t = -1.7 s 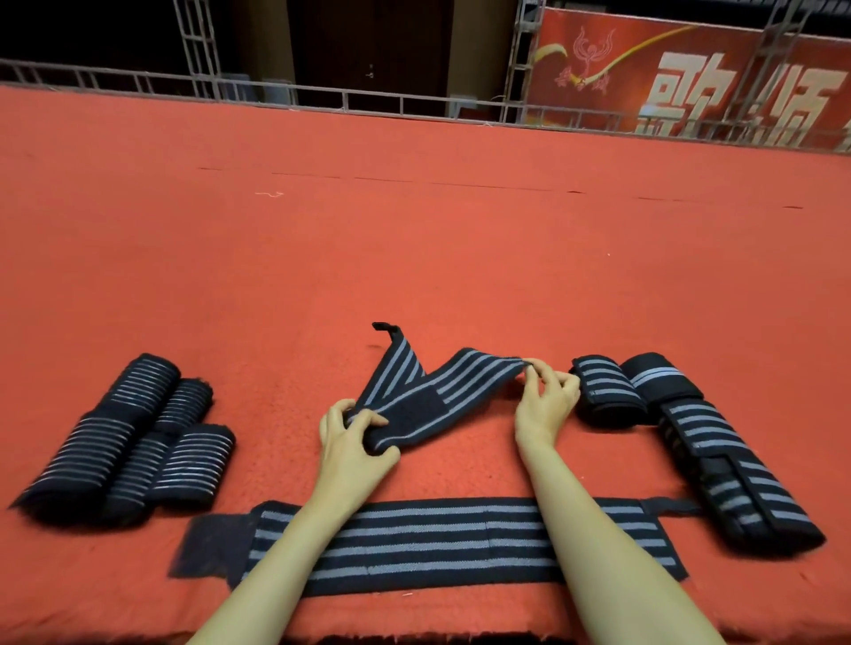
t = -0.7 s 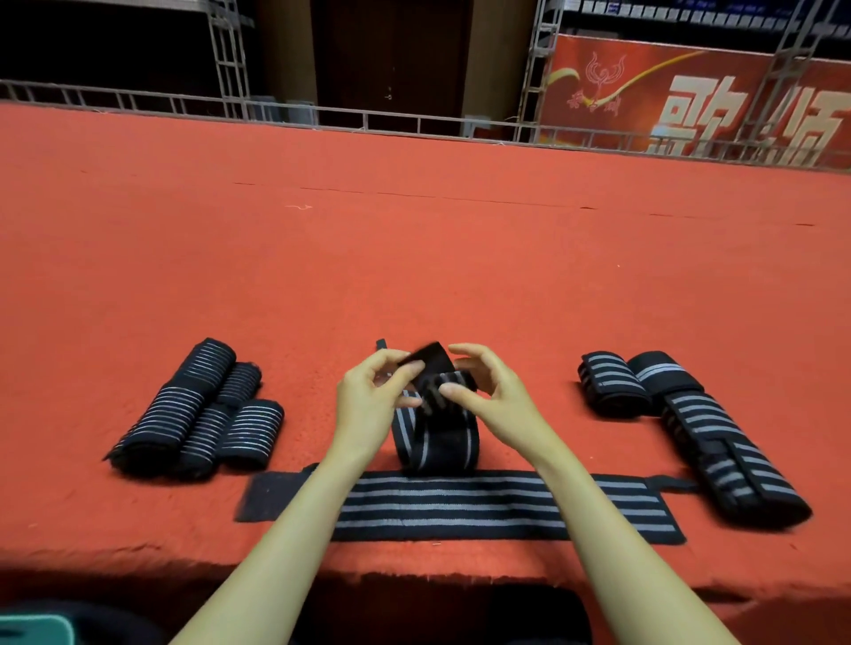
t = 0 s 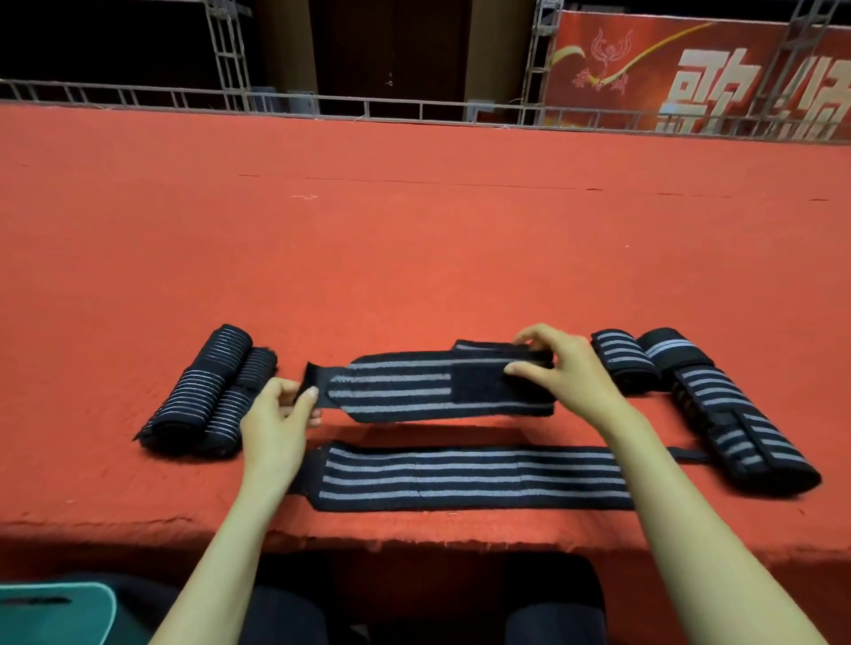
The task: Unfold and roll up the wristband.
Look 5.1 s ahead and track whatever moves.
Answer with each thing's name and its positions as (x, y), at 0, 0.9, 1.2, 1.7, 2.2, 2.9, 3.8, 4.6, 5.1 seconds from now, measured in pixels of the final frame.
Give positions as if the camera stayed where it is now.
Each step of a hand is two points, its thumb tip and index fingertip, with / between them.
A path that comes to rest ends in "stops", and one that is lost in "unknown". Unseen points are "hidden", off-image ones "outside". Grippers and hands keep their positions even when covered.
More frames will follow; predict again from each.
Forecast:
black wristband with grey stripes: (439, 384) (488, 440) (491, 460) (490, 464) (487, 472) (491, 473) (487, 472) (502, 474) (517, 473)
black wristband with grey stripes: (479, 479) (479, 479) (479, 479) (479, 479) (479, 479) (479, 479) (570, 510) (576, 510) (586, 508)
left hand: (313, 387)/(306, 394) (300, 441)/(298, 440) (297, 450)/(293, 447) (282, 436)/(277, 432) (268, 456)/(265, 452) (304, 468)/(315, 454) (297, 462)/(260, 463) (314, 467)/(316, 450) (346, 475)/(363, 455)
right hand: (507, 367)/(513, 347) (559, 400)/(616, 399) (563, 425)/(594, 417) (453, 487)/(454, 427) (447, 507)/(450, 439) (448, 507)/(452, 442) (326, 499)/(328, 454) (341, 494)/(337, 457) (397, 507)/(393, 456)

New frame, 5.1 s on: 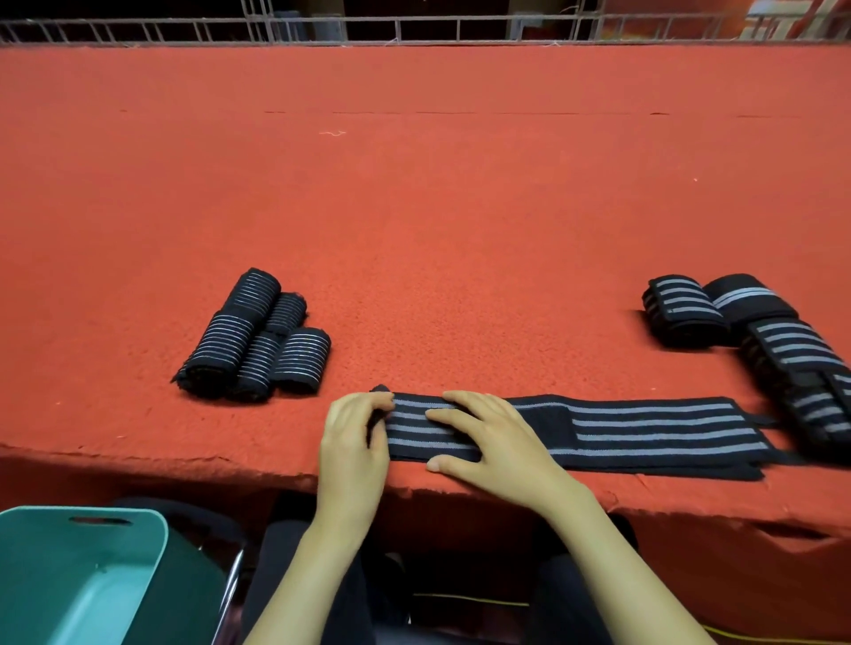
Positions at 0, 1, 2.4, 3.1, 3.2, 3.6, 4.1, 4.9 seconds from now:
black wristband with grey stripes: (558, 431) (570, 430) (595, 436) (593, 433) (578, 432) (505, 423) (528, 428) (535, 428)
black wristband with grey stripes: (632, 469) (644, 470) (675, 474) (677, 474) (671, 475) (594, 465) hidden hidden
left hand: (377, 424)/(394, 405) (417, 431)/(417, 399) (457, 435)/(484, 414) (467, 424)/(450, 391) (450, 421)/(436, 387) (383, 415)/(366, 384) (443, 417)/(456, 404) (490, 423)/(493, 377)
right hand: (429, 459)/(425, 407) (442, 460)/(441, 408) (489, 464)/(497, 404) (485, 454)/(480, 392) (470, 453)/(468, 388) (400, 449)/(403, 393) (457, 461)/(463, 395) (512, 464)/(512, 396)

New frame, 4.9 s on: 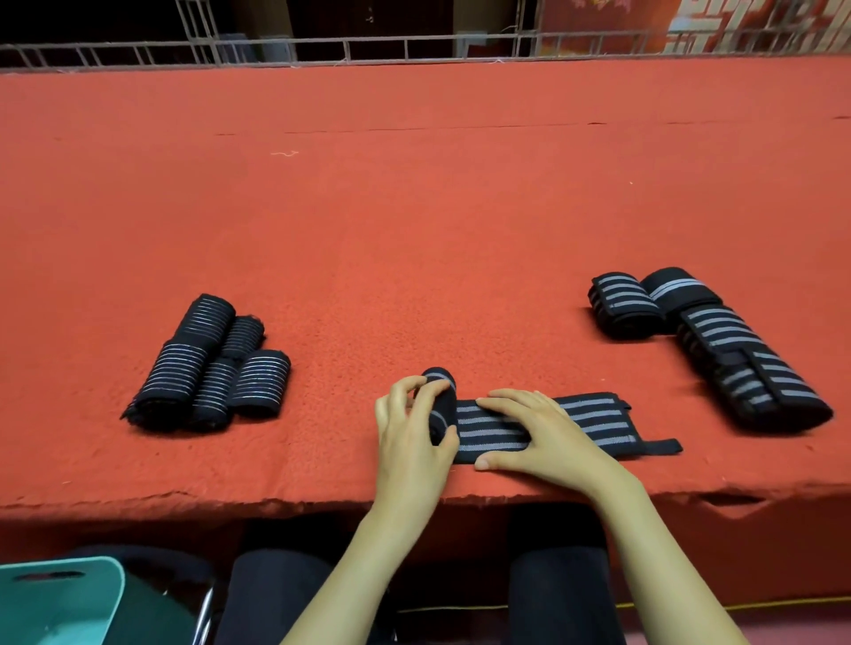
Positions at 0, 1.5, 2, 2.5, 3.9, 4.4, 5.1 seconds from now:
black wristband with grey stripes: (495, 426) (387, 407) (441, 413) (439, 410) (462, 381) (479, 389) (548, 335)
left hand: (452, 425)/(451, 381) (378, 413)/(354, 387) (430, 413)/(434, 391) (447, 413)/(412, 385) (463, 421)/(434, 369) (488, 416)/(470, 361) (564, 348)/(538, 317)
right hand: (474, 463)/(473, 397) (367, 452)/(382, 393) (454, 456)/(456, 398) (456, 453)/(454, 373) (482, 405)/(484, 345) (498, 412)/(502, 358) (625, 306)/(616, 285)

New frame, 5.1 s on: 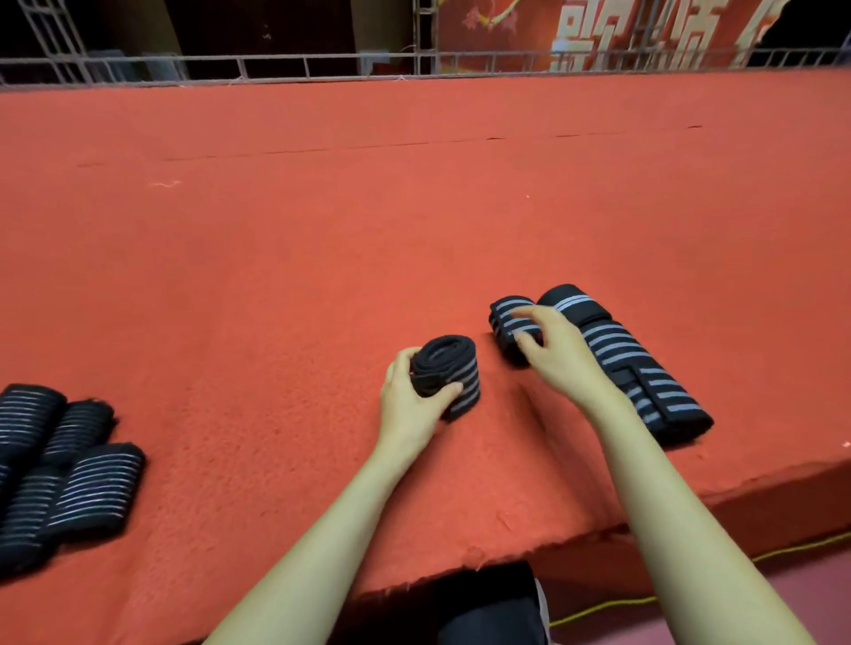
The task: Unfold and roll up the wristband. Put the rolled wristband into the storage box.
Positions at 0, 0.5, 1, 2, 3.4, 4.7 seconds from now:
black wristband with grey stripes: (447, 375) (446, 364) (448, 366) (426, 381) (298, 491) outside
rolled grey-striped black wristband: (516, 328) (520, 334) (529, 350) (488, 398) (385, 469) outside
left hand: (464, 388)/(435, 357) (458, 377)/(432, 352) (459, 381)/(433, 353) (431, 405)/(418, 364) (313, 498)/(285, 448) outside
right hand: (520, 334)/(510, 312) (513, 334)/(505, 296) (517, 365)/(514, 308) (477, 419)/(457, 344) (382, 484)/(363, 421) outside

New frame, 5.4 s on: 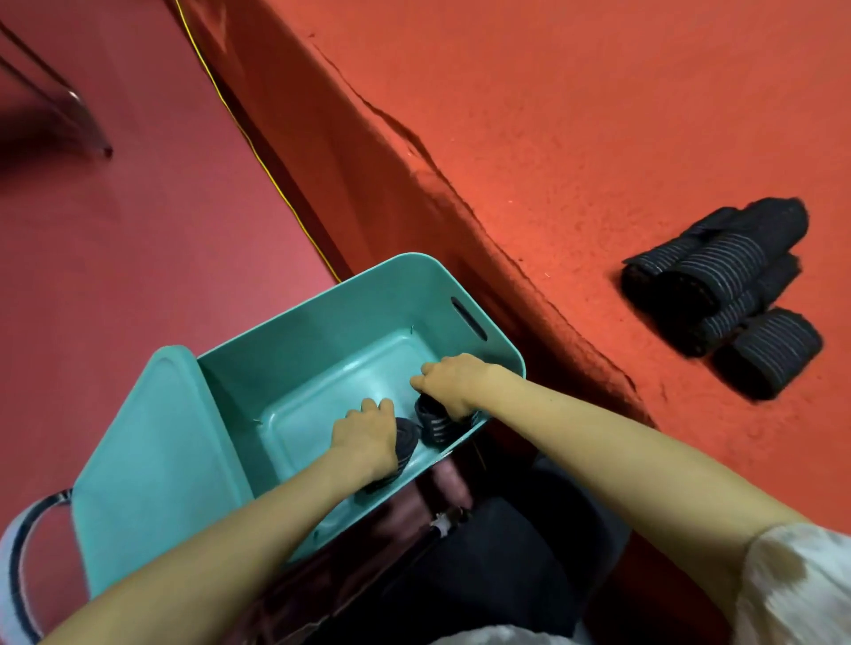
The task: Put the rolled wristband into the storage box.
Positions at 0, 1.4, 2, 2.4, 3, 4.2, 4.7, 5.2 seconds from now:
left hand: (385, 448)/(380, 412) (414, 402)/(402, 370) outside outside outside outside outside outside
right hand: (448, 403)/(422, 379) (459, 394)/(442, 351) outside outside outside unknown

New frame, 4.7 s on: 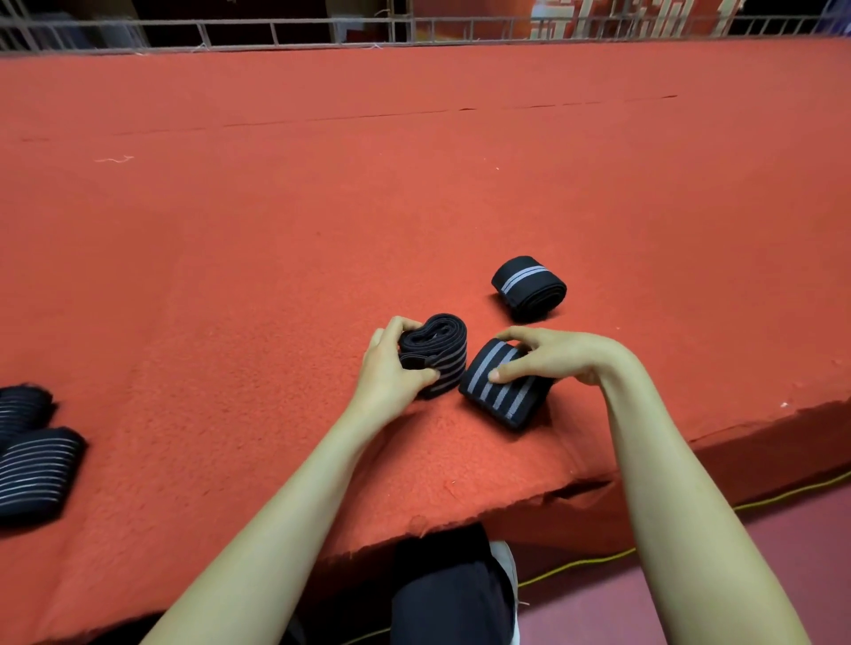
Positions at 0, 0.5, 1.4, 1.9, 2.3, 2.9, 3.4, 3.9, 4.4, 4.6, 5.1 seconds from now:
rolled grey-striped black wristband: (433, 354) (390, 378) (384, 377) (294, 414) outside outside outside outside outside outside outside
rolled grey-striped black wristband: hidden (476, 358) (452, 379) (448, 375) (163, 475) outside outside outside outside outside outside
left hand: (434, 372)/(425, 335) (399, 395)/(373, 355) (376, 401)/(373, 351) (285, 445)/(265, 398) outside outside outside outside outside outside outside

